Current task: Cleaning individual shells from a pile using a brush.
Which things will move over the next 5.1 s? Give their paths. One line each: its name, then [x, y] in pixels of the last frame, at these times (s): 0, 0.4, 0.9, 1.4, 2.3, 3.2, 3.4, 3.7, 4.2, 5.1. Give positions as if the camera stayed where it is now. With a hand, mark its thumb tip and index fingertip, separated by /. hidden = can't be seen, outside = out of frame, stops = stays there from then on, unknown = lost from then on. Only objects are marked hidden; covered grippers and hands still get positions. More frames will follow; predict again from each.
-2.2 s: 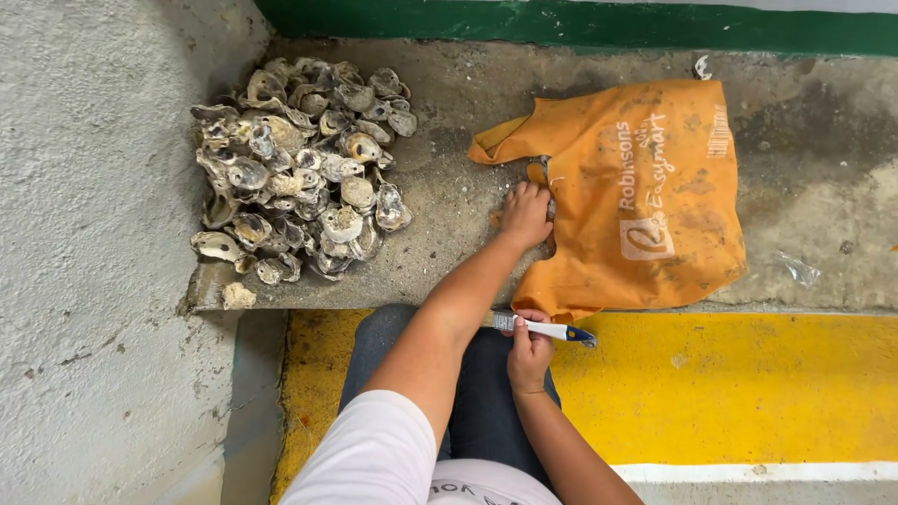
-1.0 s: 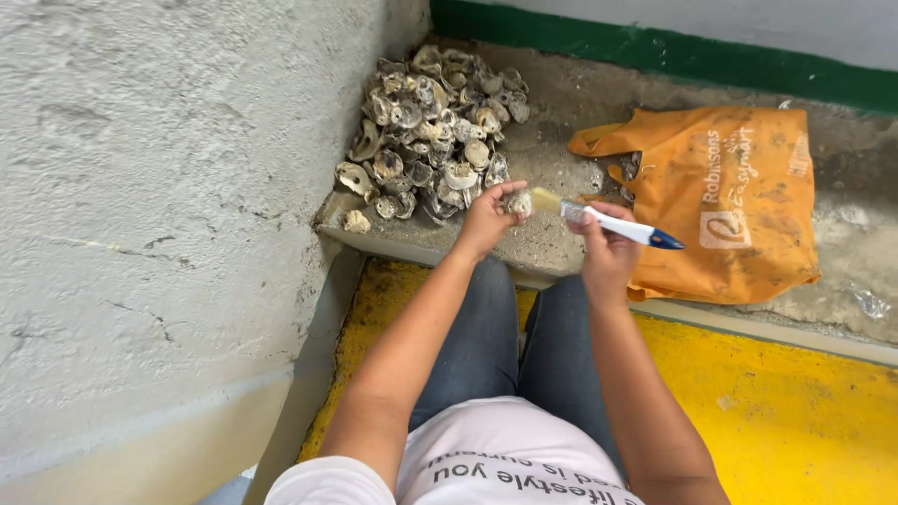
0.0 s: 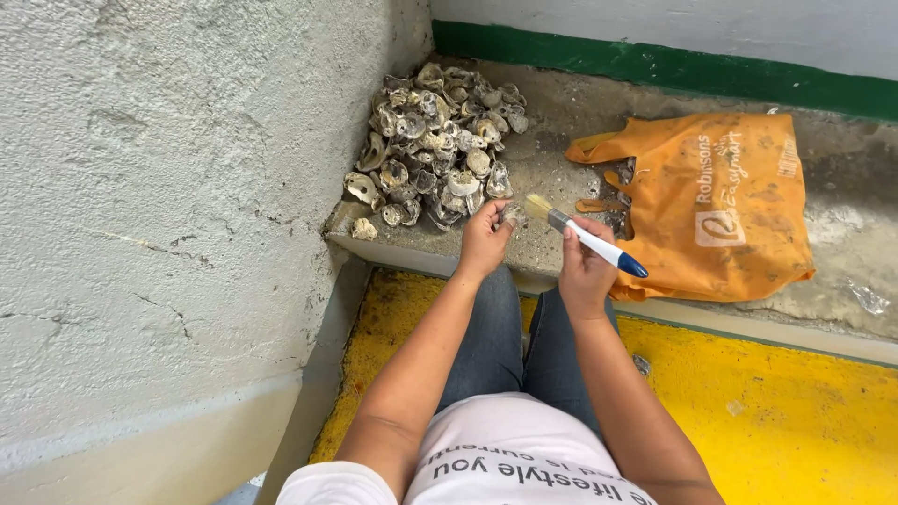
white and blue paintbrush: [584, 236] [565, 237] [576, 236] [566, 244] [582, 236] [583, 237] [569, 241] [576, 245] [540, 254] [539, 254]
right hand: [569, 229]/[574, 220] [555, 232]/[562, 223] [555, 234]/[562, 224] [553, 236]/[559, 226] [560, 231]/[566, 223] [558, 235]/[563, 226] [555, 235]/[561, 224] [550, 244]/[556, 235] [528, 246]/[534, 238] [530, 247]/[537, 238]

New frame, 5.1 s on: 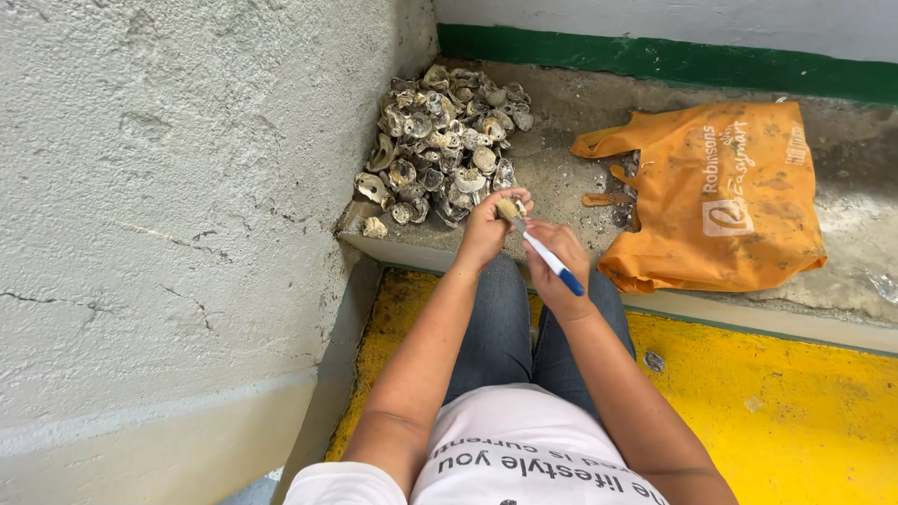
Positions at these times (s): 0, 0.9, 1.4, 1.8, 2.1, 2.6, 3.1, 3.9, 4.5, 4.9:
white and blue paintbrush: [539, 247] [551, 238] [559, 234] [568, 237] [583, 234] [567, 232] [593, 234] [568, 216] [566, 215] [553, 224]
left hand: [512, 222]/[523, 193] [491, 198]/[511, 183] [487, 198]/[508, 183] [496, 201]/[504, 183] [501, 209]/[505, 190] [502, 212]/[509, 191] [501, 204]/[507, 209] [512, 210]/[513, 199] [507, 209]/[502, 207] [505, 211]/[500, 209]
right hand: [530, 240]/[536, 231] [536, 231]/[544, 219] [540, 231]/[545, 220] [549, 228]/[557, 219] [560, 225]/[567, 214] [550, 229]/[557, 219] [575, 228]/[582, 219] [555, 212]/[560, 205] [555, 212]/[561, 205] [540, 219]/[546, 210]

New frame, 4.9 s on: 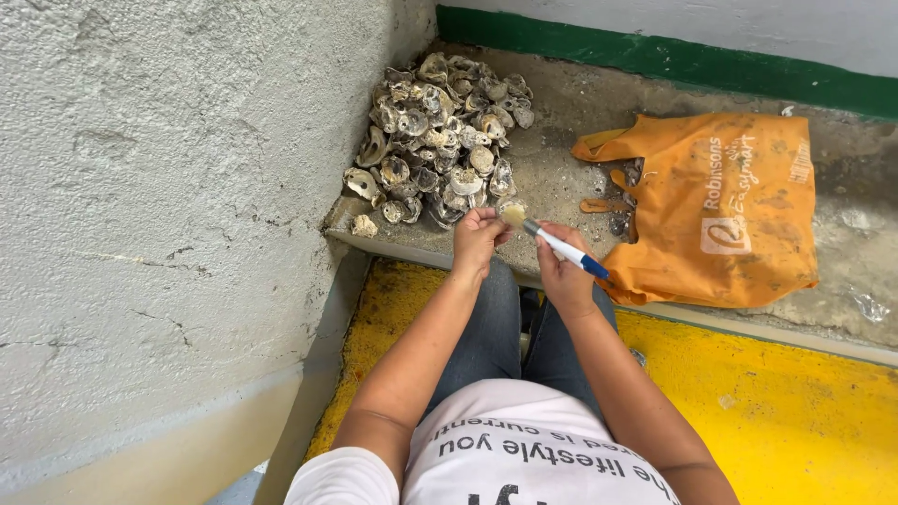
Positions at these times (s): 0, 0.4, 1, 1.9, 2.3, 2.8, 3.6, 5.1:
white and blue paintbrush: [556, 244] [582, 235] [578, 247] [611, 282] [603, 281] [598, 283] [598, 280] [596, 291]
small oyster shell: [507, 213] [508, 224] [506, 233] hidden hidden hidden hidden hidden
left hand: [504, 219]/[500, 215] [511, 227]/[501, 227] [507, 235]/[506, 208] [530, 241]/[510, 243] [579, 219]/[583, 223] [618, 208]/[623, 198] [726, 192]/[710, 197] [653, 206]/[665, 184]
right hand: [543, 238]/[549, 228] [560, 230]/[565, 223] [557, 243]/[564, 233] [600, 273]/[603, 271] [595, 273]/[598, 270] [585, 272]/[589, 268] [586, 271]/[589, 268] [582, 283]/[587, 277]

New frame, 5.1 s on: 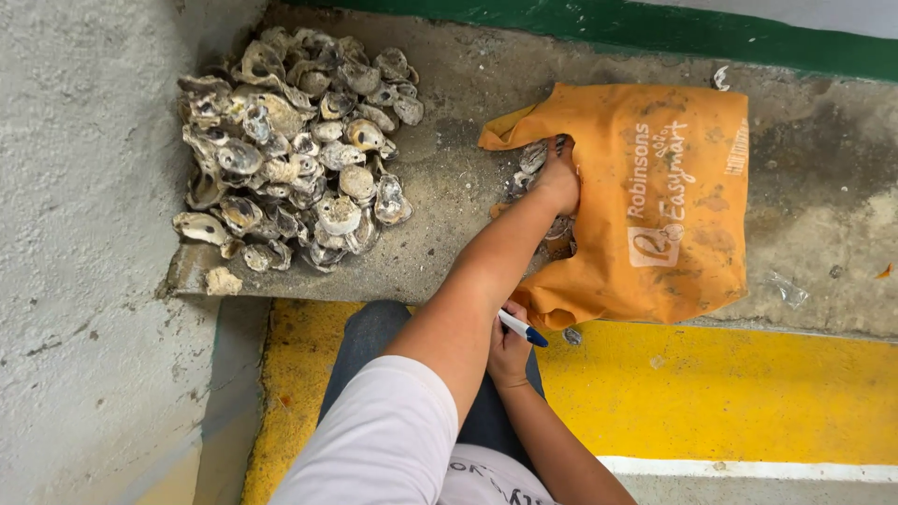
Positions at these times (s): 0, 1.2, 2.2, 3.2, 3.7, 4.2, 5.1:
white and blue paintbrush: [511, 321] [503, 306] [533, 296] [547, 298] [527, 302] [542, 313] [495, 313]
oval oyster shell with white inside: hidden hidden [507, 214] [469, 244] [458, 256] [449, 260] [421, 272]
left hand: [571, 201]/[585, 168] [501, 180]/[510, 151] [502, 209]/[502, 191] [471, 250]/[479, 224] [442, 266]/[451, 237] [449, 263]/[455, 242] [415, 278]/[420, 249]
right hand: [494, 312]/[499, 304] [491, 299]/[497, 292] [521, 287]/[524, 280] [531, 291]/[536, 278] [507, 295]/[511, 284] [527, 303]/[532, 291] [477, 304]/[482, 289]

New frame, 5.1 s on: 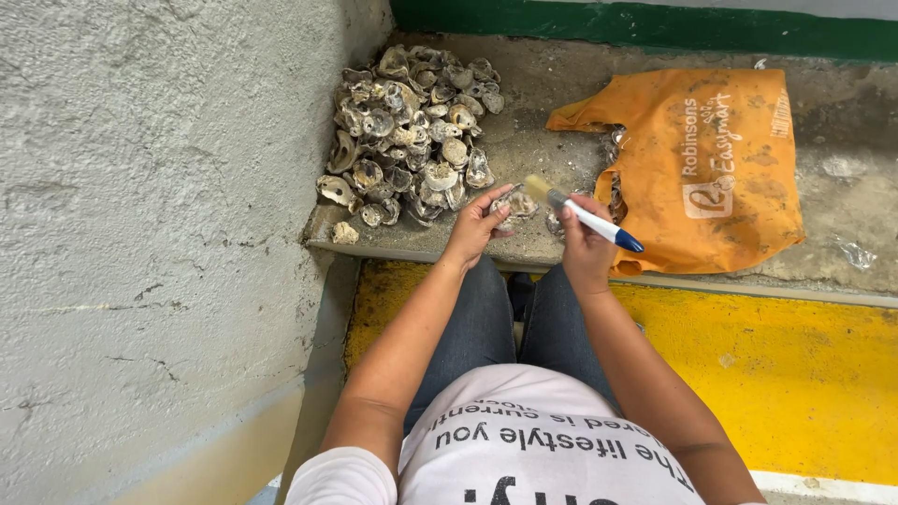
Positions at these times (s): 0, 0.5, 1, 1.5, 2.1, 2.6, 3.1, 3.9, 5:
white and blue paintbrush: [582, 215] [565, 211] [550, 220] [562, 217] [558, 219] [548, 225] [561, 221] [547, 226] [577, 217]
left hand: [509, 208]/[512, 187] [502, 210]/[505, 188] [496, 213]/[498, 190] [493, 209]/[495, 188] [492, 209]/[495, 189] [491, 208]/[493, 186] [493, 207]/[498, 189] [493, 210]/[497, 190] [492, 209]/[491, 179]
right hand: [567, 208]/[570, 197] [543, 212]/[546, 202] [539, 219]/[539, 209] [547, 209]/[550, 197] [541, 212]/[544, 201] [529, 225]/[529, 215] [547, 215]/[549, 200] [529, 226]/[532, 213] [554, 215]/[554, 207]

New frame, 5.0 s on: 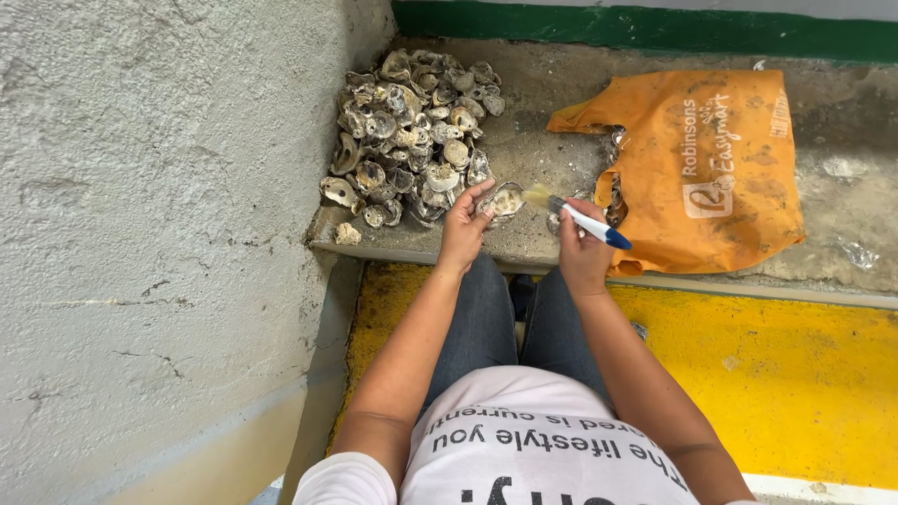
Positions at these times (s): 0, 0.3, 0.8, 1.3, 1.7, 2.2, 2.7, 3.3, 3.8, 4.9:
white and blue paintbrush: [577, 217] [568, 225] [549, 239] [574, 222] [571, 225] [541, 235] [571, 227] [580, 220] [562, 217] [577, 214]
left hand: [494, 210]/[493, 181] [488, 205]/[481, 187] [492, 204]/[489, 191] [492, 204]/[489, 187] [490, 205]/[482, 184] [490, 206]/[490, 187] [490, 209]/[484, 179] [507, 221]/[508, 197] [498, 207]/[501, 198] [503, 219]/[499, 206]
right hand: [555, 216]/[555, 208] [545, 226]/[547, 215] [535, 233]/[535, 225] [551, 221]/[553, 213] [555, 220]/[557, 208] [524, 236]/[525, 227] [552, 223]/[554, 211] [559, 215]/[563, 205] [541, 223]/[542, 213] [558, 210]/[561, 197]

